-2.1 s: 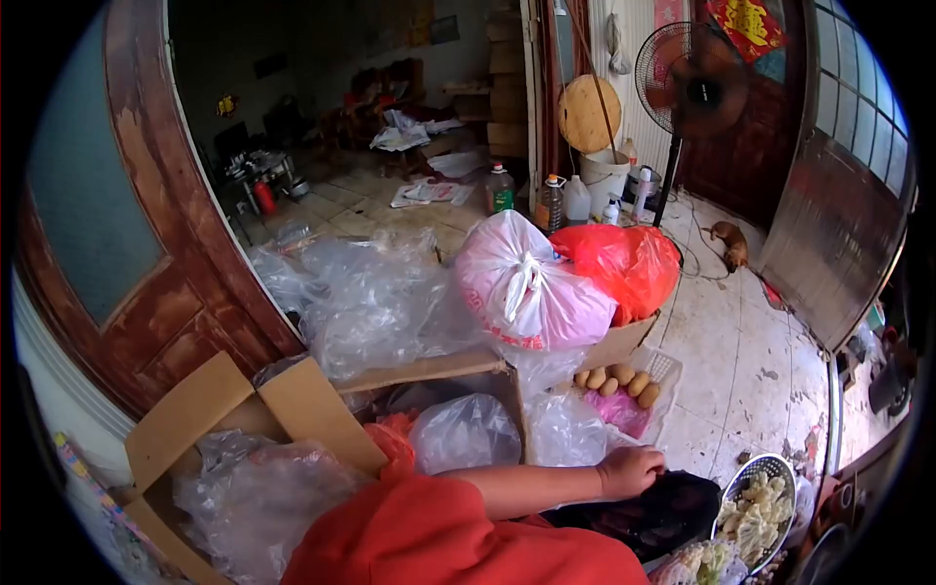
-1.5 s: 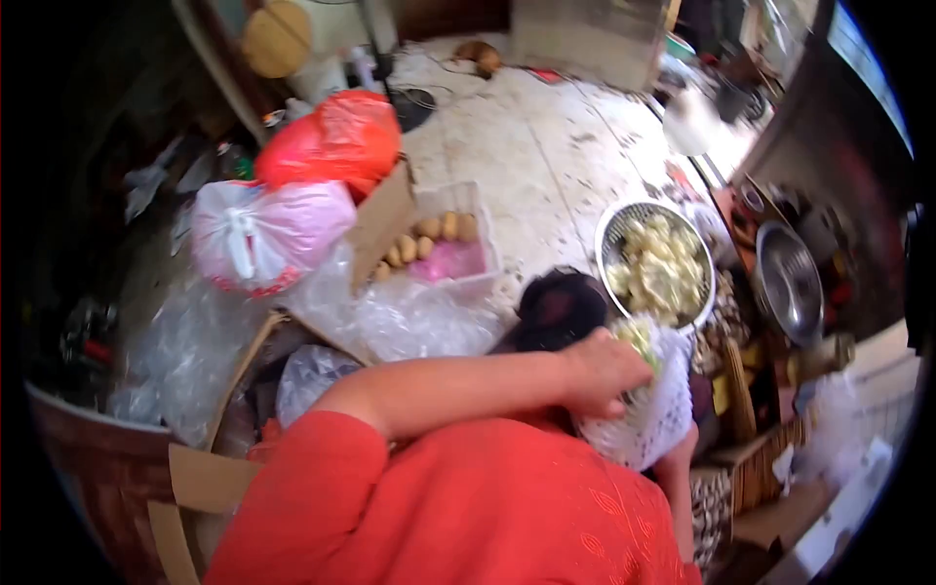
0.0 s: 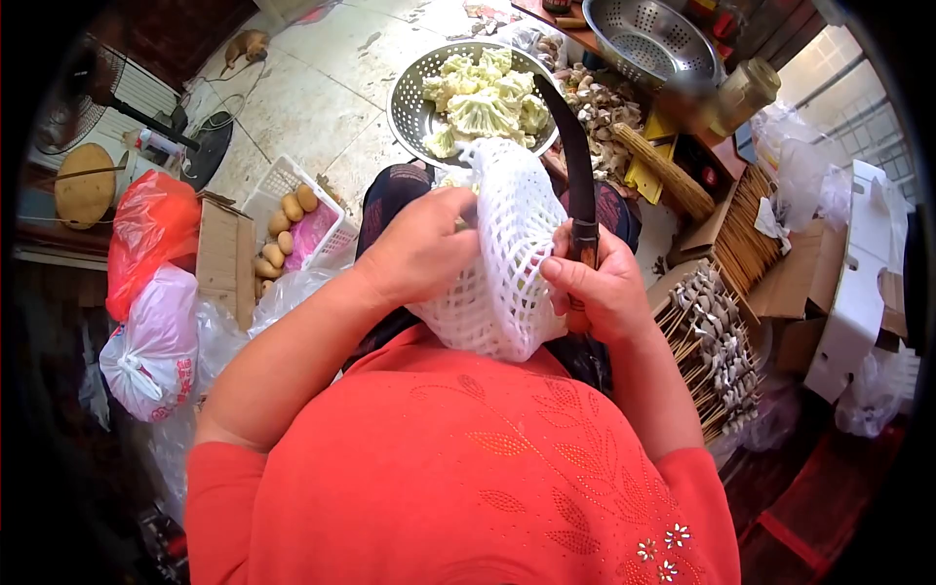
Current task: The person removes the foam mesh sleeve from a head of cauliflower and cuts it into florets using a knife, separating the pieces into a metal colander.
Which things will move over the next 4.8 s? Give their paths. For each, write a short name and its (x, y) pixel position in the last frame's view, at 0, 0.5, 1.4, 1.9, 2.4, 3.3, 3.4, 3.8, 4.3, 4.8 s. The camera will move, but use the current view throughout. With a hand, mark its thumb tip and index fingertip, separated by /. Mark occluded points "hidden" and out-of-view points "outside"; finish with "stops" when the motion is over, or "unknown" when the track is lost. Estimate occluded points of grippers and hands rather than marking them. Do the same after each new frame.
head of cauliflower: (480, 256) (485, 258) (474, 268) (476, 266) (566, 187) (540, 232) (524, 215) (493, 194) (510, 199) (487, 201)
white foam mesh sleeve: (500, 256) (498, 263) (467, 273) (470, 266) (535, 222) (304, 154) (272, 198) (298, 236) stops
curved dark-bladed knife: (581, 197) (536, 172) (506, 230) (512, 213) (639, 153) (685, 167) (657, 167) (489, 210) (470, 244) (446, 240)
left hand: (484, 238)/(480, 221) (493, 285)/(485, 212) (419, 275)/(410, 230) (412, 225)/(412, 208) (440, 246)/(459, 216) (204, 169)/(203, 162) (193, 229)/(188, 219) (408, 225)/(411, 185) (515, 256)/(503, 166) (500, 242)/(475, 170)
right hand: (545, 261)/(561, 250) (525, 266)/(516, 240) (532, 293)/(539, 267) (527, 275)/(547, 256) (623, 226)/(641, 217) (588, 248)/(616, 234) (588, 241)/(608, 228) (527, 237)/(538, 223) (523, 261)/(531, 244) (509, 236)/(511, 229)

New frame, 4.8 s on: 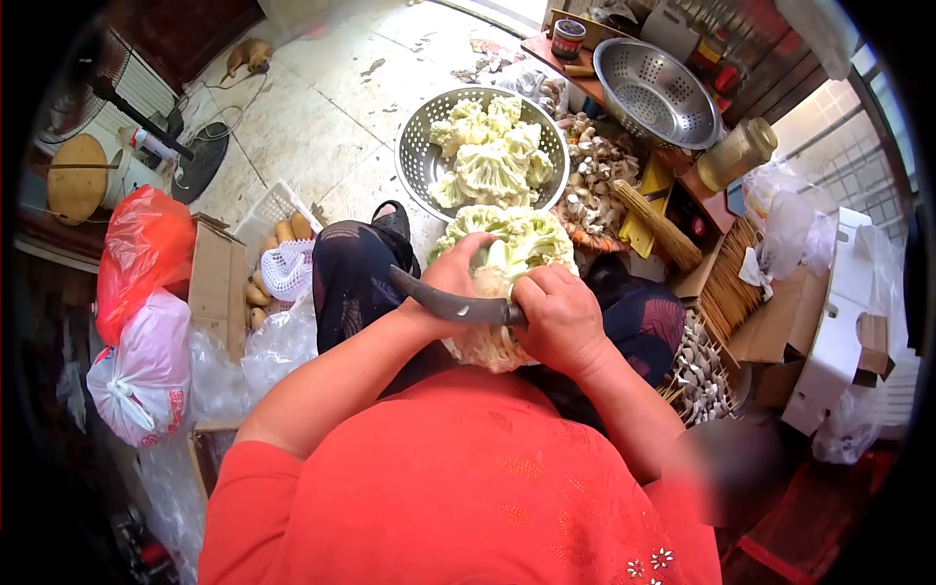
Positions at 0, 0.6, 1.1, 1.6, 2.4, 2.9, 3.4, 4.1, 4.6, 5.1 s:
head of cauliflower: (502, 271) (486, 170) (473, 129) (460, 127) (476, 131) (466, 132) (456, 117) (448, 111) (442, 106) (440, 108)
curved dark-bladed knife: (462, 309) (498, 171) (535, 127) (504, 149) (504, 144) (512, 147) (526, 133) (498, 134) (488, 127) (485, 119)
left hand: (511, 310)/(489, 234) (473, 190)/(473, 144) (453, 150)/(463, 108) (445, 139)/(446, 103) (460, 143)/(467, 107) (449, 146)/(450, 105) (434, 133)/(446, 96) (426, 120)/(451, 105) (440, 126)/(452, 103) (440, 127)/(453, 107)
right hand: (522, 307)/(526, 302) (528, 203)/(540, 189) (541, 157)/(556, 155) (514, 180)/(528, 177) (525, 178)/(534, 171) (530, 183)/(536, 174) (534, 168)/(542, 163) (513, 166)/(521, 161) (494, 160)/(499, 159) (511, 147)/(513, 141)

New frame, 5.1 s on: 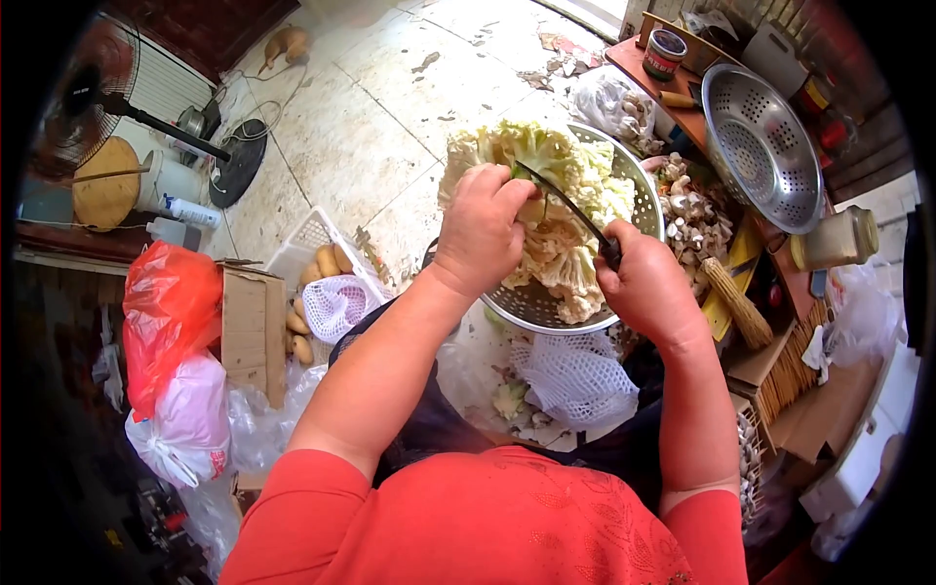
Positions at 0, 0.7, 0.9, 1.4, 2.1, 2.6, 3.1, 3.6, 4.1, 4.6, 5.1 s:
head of cauliflower: (512, 190) (522, 189) (520, 190) (494, 220) (499, 201) (517, 187) (516, 192) (511, 192) (508, 228) (511, 213) (507, 195)
curved dark-bladed knife: (575, 212) (585, 218) (595, 213) (611, 211) (579, 247) (580, 244) (575, 256) (596, 241) (615, 243) (565, 273) (566, 271)
left hand: (511, 218)/(531, 193) (516, 214)/(539, 185) (515, 218)/(541, 183) (507, 226)/(522, 196) (488, 231)/(492, 197) (507, 231)/(518, 212) (509, 222)/(509, 201) (506, 221)/(512, 202) (484, 255)/(491, 222) (505, 237)/(491, 200) (520, 238)/(516, 211)
right hand: (606, 264)/(609, 250) (609, 272)/(614, 252) (611, 266)/(616, 248) (619, 267)/(624, 257) (591, 305)/(602, 288) (592, 308)/(598, 290) (592, 313)/(599, 289) (596, 303)/(599, 291) (592, 288)/(598, 285) (555, 339)/(562, 331) (560, 331)/(565, 322)

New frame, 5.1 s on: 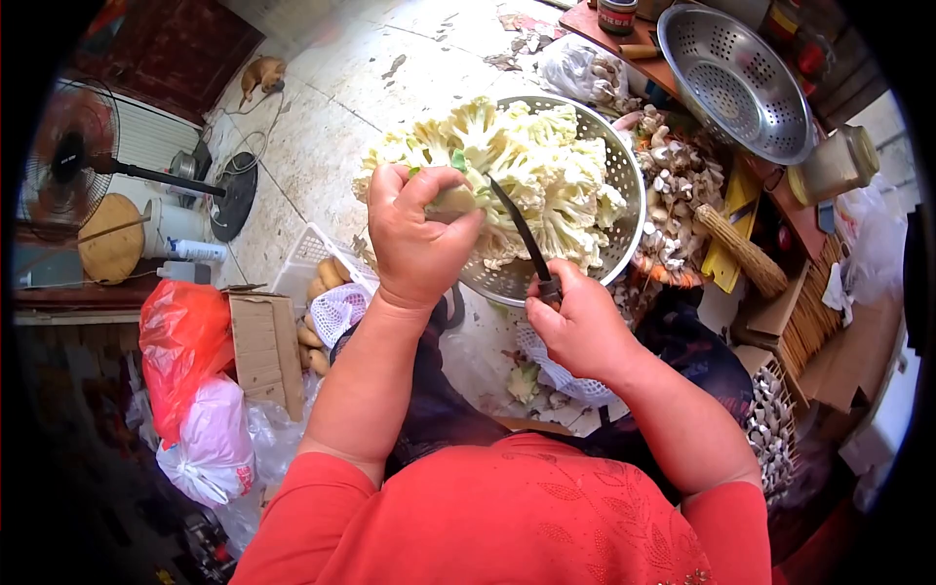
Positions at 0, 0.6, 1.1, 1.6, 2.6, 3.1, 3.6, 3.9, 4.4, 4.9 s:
head of cauliflower: (446, 173) (460, 178) (462, 177) (466, 182) (422, 197) (427, 184) (424, 184) (428, 181) (419, 175) (421, 166)
curved dark-bladed knife: (528, 238) (536, 233) (532, 239) (523, 241) (553, 244) (513, 231) (534, 222) (510, 224) (564, 205) (571, 209)
left hand: (471, 212)/(456, 186) (459, 188)/(425, 158) (466, 192)/(427, 162) (465, 178)/(428, 160) (433, 210)/(423, 173) (434, 208)/(422, 173) (427, 214)/(420, 180) (431, 217)/(426, 183) (420, 210)/(401, 180) (415, 191)/(387, 160)
right hand: (531, 300)/(538, 291) (530, 302)/(536, 291) (520, 301)/(525, 296) (507, 296)/(514, 291) (543, 296)/(547, 292) (516, 299)/(521, 288) (521, 285)/(524, 277) (514, 288)/(515, 279) (543, 264)/(547, 257) (548, 260)/(553, 254)

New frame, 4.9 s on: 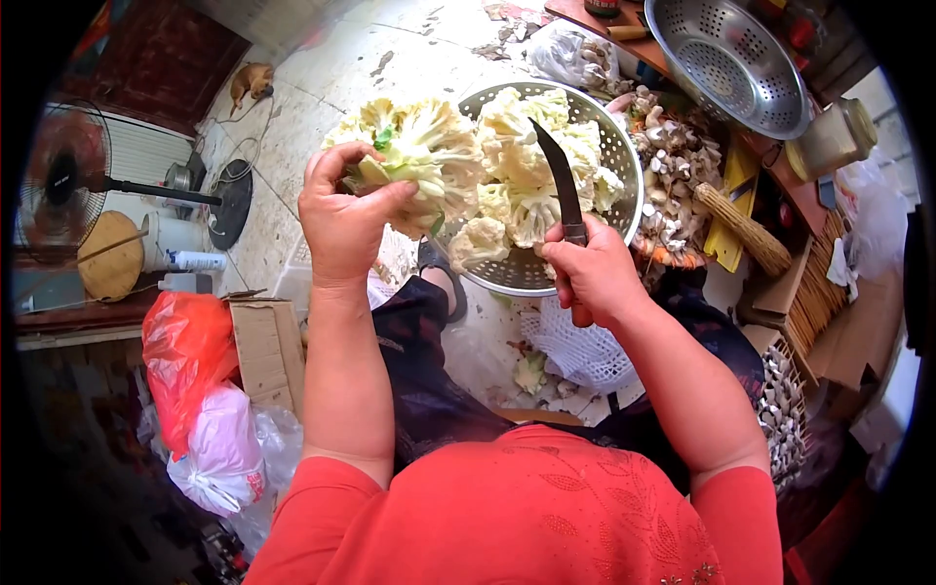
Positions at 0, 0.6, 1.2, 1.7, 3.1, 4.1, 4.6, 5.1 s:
head of cauliflower: (409, 158) (428, 143) (449, 138) (457, 130) (420, 145) (353, 170) (338, 177) (444, 146)
curved dark-bladed knife: (566, 193) (510, 219) (521, 222) (517, 238) (642, 143) (484, 206) (469, 213) (564, 169)
left hand: (405, 184)/(374, 155) (389, 162)/(353, 150) (455, 166)/(399, 162) (440, 138)/(390, 140) (358, 133)/(350, 143) (294, 158)/(299, 158) (280, 169)/(288, 164) (345, 148)/(372, 130)
right hand: (546, 247)/(551, 240) (512, 285)/(517, 276) (502, 288)/(510, 281) (506, 295)/(508, 288) (591, 183)/(608, 168) (479, 256)/(497, 241) (479, 273)/(487, 255) (520, 244)/(538, 198)

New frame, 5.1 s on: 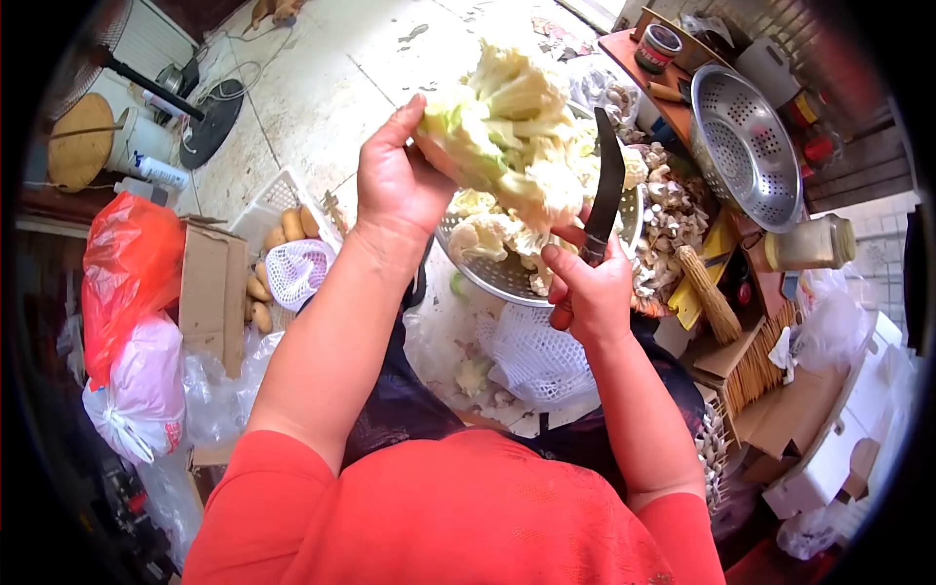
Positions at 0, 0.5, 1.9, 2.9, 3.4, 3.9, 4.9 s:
head of cauliflower: (505, 135) (583, 173) (503, 124) (475, 158) (478, 171) (493, 183) (473, 143)
curved dark-bladed knife: (605, 197) (680, 190) (562, 208) (511, 203) (507, 218) (507, 237) (523, 212)
left hand: (408, 96)/(435, 90) (511, 129)/(527, 117) (504, 131)/(470, 115) (467, 155)/(442, 141) (469, 172)/(440, 155) (474, 178)/(455, 158) (452, 140)/(458, 142)
right hand: (547, 252)/(566, 214) (621, 247)/(635, 205) (552, 271)/(555, 255) (514, 261)/(513, 254) (512, 274)/(510, 265) (504, 272)/(504, 265) (535, 275)/(539, 258)

